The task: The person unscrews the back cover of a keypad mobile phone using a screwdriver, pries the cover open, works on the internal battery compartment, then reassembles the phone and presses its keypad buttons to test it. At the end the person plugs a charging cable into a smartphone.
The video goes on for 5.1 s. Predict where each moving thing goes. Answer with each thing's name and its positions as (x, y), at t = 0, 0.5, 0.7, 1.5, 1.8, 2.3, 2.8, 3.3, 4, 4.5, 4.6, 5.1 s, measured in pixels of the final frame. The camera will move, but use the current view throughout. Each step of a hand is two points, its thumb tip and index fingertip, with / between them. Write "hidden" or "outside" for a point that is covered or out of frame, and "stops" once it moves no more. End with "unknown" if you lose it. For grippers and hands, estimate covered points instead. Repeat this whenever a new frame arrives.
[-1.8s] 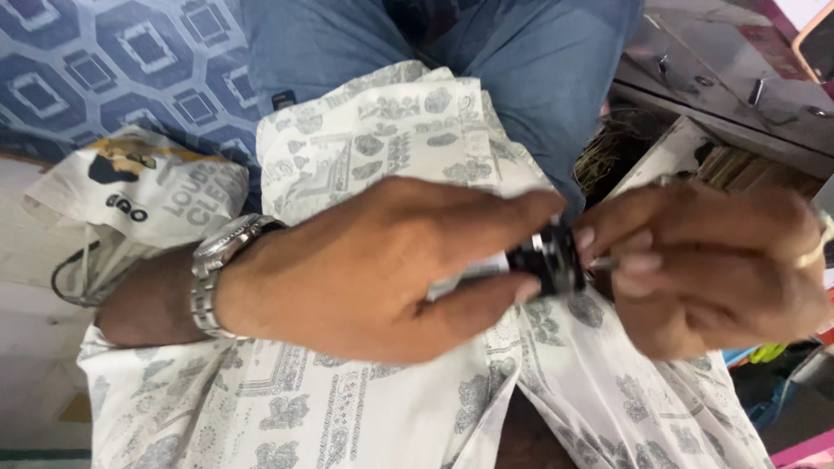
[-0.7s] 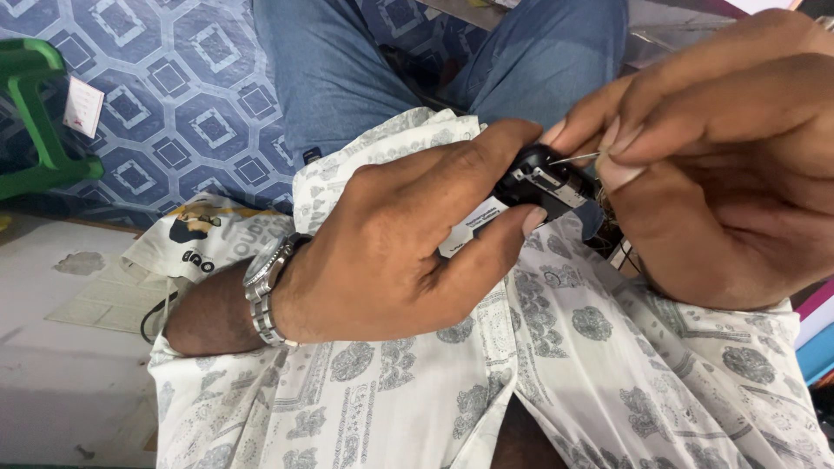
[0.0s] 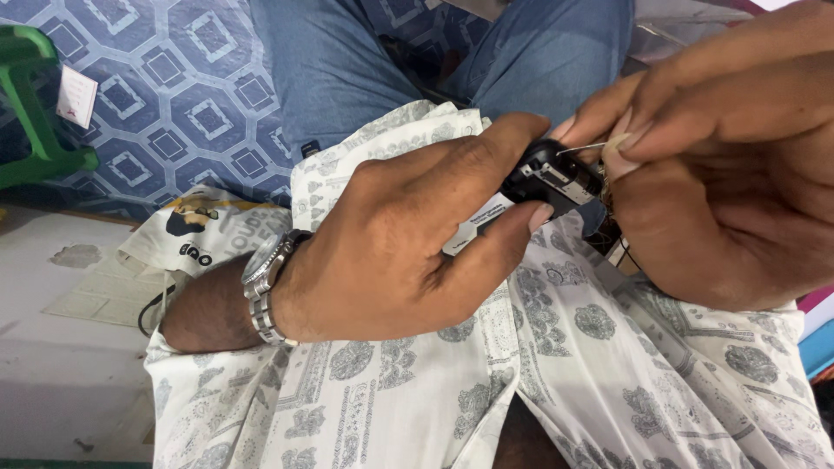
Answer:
black keypad mobile phone: (524, 194) (523, 193) (524, 193) (523, 202) (519, 209) (519, 209) (521, 211) (510, 218) (491, 261) (458, 288) (459, 292) (471, 300)
small thin metal blade tool: (588, 147) (588, 151) (589, 151) (587, 162) (578, 166) (578, 169) (575, 169) (645, 162) (614, 227) (572, 281) (568, 278) (548, 283)
left hand: (531, 216)/(537, 121) (533, 216)/(531, 128) (528, 218)/(539, 123) (523, 223)/(533, 136) (521, 232)/(538, 144) (521, 232)/(539, 150) (517, 234)/(540, 159) (522, 254)/(539, 165) (474, 255)/(530, 161) (476, 212)/(494, 185) (475, 216)/(496, 187) (471, 205)/(492, 184)
right hand: (632, 153)/(651, 123) (625, 154)/(645, 133) (626, 160)/(645, 128) (621, 147)/(647, 122) (616, 135)/(636, 122) (617, 140)/(634, 128) (610, 158)/(632, 133) (682, 145)/(677, 122) (635, 231)/(656, 212) (556, 281)/(603, 288) (549, 282)/(598, 292) (544, 235)/(590, 302)

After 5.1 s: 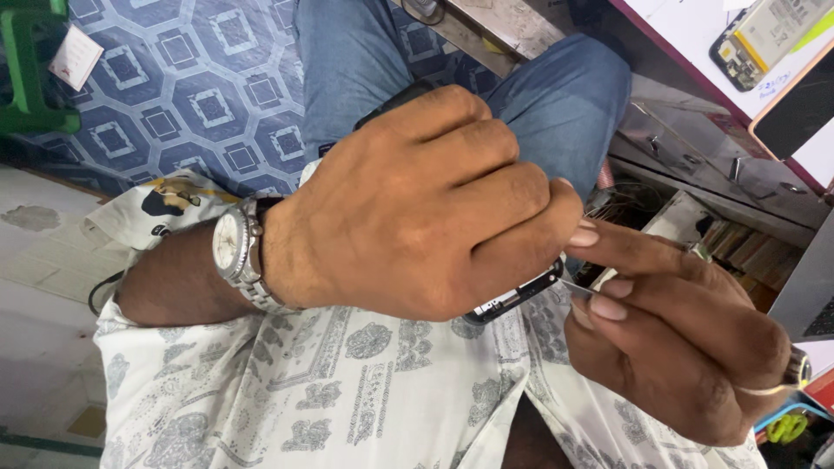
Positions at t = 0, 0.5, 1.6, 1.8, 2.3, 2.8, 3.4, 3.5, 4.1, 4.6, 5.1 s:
black keypad mobile phone: (508, 293) (516, 295) (381, 106) (380, 105) (372, 106) (374, 104) (374, 102) (371, 99) (428, 137) (415, 136) (469, 145)
small thin metal blade tool: (576, 288) (573, 286) (577, 272) (575, 271) (570, 267) (581, 270) (576, 270) (583, 275) outside stops
left hand: (520, 210)/(545, 193) (526, 201)/(539, 186) (502, 194)/(536, 156) (498, 203)/(536, 158) (499, 206)/(527, 152) (503, 209)/(528, 154) (494, 189)/(529, 142) (492, 173)/(523, 136) (443, 174)/(458, 97) (432, 124)/(435, 84) (486, 128)/(490, 57)
right hand: (577, 246)/(612, 307) (577, 258)/(598, 303) (568, 278)/(589, 294) (573, 279)/(587, 286) (567, 244)/(575, 267) (577, 276)/(589, 293) (561, 258)/(571, 276) (563, 260)/(587, 279) (663, 4)/outside (661, 29)/outside (596, 73)/(607, 65)

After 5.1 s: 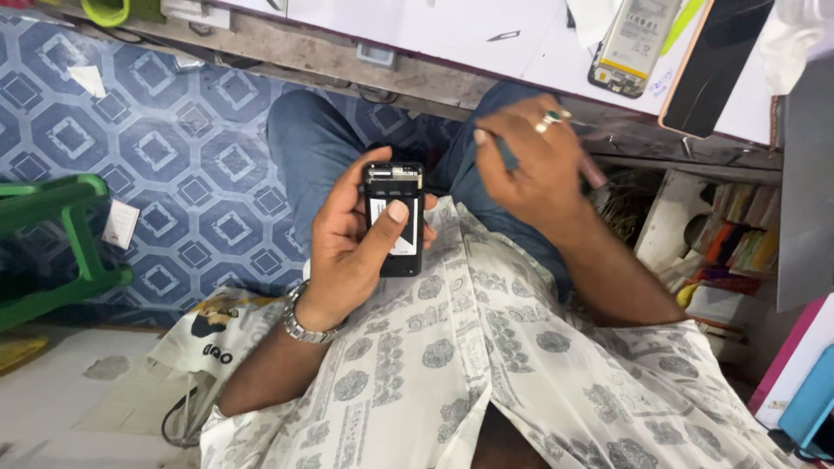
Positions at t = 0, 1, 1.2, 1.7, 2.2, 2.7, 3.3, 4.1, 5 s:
black keypad mobile phone: (394, 219) (334, 202) (313, 192) (369, 209) (382, 209) (400, 182) (423, 184) (434, 197) (425, 207)
dark keypad phone back cover: hidden outside (442, 64) (401, 185) (394, 186) (415, 187) (434, 185) (447, 199) (443, 247)
left hand: (398, 205)/(389, 149) (321, 177)/(323, 157) (278, 149)/(311, 147) (324, 157)/(341, 160) (350, 165)/(371, 144) (373, 161)/(396, 147) (395, 176)/(414, 132) (415, 223)/(418, 141) (392, 168)/(450, 162)
right hand: (478, 130)/(479, 124) (420, 46)/(433, 15) (457, 132)/(475, 105) (452, 210)/(435, 190) (431, 221)/(423, 172) (421, 237)/(450, 175) (436, 235)/(460, 175) (456, 248)/(467, 197) (472, 254)/(462, 223)

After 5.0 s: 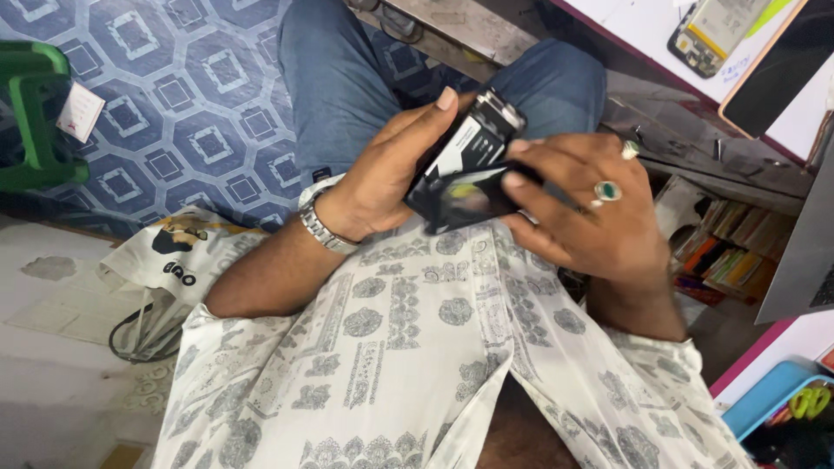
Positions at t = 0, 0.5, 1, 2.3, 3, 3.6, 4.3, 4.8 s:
black keypad mobile phone: (465, 150) (481, 183) (515, 158) (470, 131) (519, 101) (522, 115) (516, 118) (513, 103)
dark keypad phone back cover: (480, 197) (484, 183) (514, 161) hidden hidden hidden hidden hidden
left hand: (443, 96)/(502, 105) (481, 199)/(510, 128) (469, 165)/(482, 143) (451, 75)/(471, 73) (483, 160)/(483, 142) (483, 179)/(493, 152) (482, 178)/(491, 154) (481, 167)/(479, 148)
right hand: (505, 211)/(512, 173) (529, 161)/(522, 135) (581, 148)/(559, 148) (507, 179)/(475, 163) (515, 157)/(510, 144) (517, 160)/(513, 135) (516, 158)/(513, 144) (516, 139)/(505, 119)

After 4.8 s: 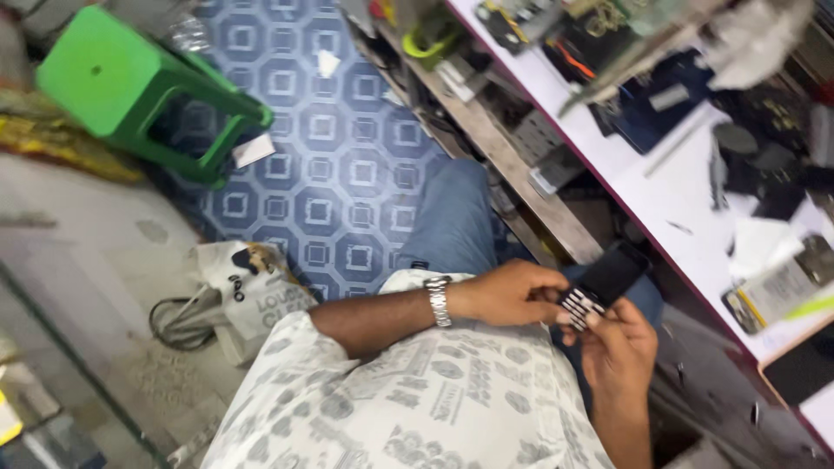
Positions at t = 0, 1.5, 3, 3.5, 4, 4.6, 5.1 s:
black keypad mobile phone: (602, 287) (617, 331) (562, 285) (588, 324) (556, 298) (585, 322) (572, 321)
left hand: (562, 320)/(563, 307) (604, 332)/(619, 327) (603, 285)/(609, 290) (610, 312)/(611, 313) (578, 287)/(582, 292) (600, 322)/(610, 318) (561, 312)/(581, 298)
right hand: (593, 315)/(589, 296) (603, 369)/(607, 347) unknown

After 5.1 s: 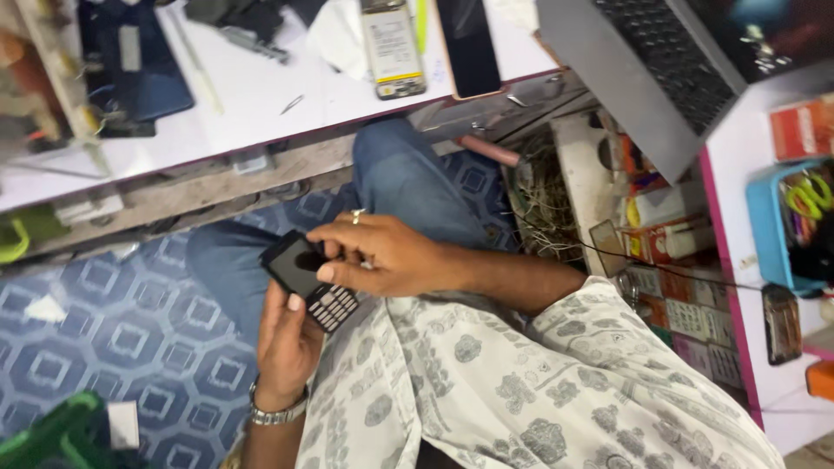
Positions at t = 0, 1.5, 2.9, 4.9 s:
black keypad mobile phone: (310, 281) (323, 227) (384, 90) hidden
left hand: (296, 290)/(305, 246) (324, 267)/(314, 221) (197, 137)/(173, 109) unknown
right hand: (330, 272)/(316, 239) (334, 216)/(322, 215) (389, 126)/(381, 88) (399, 207)/(387, 199)

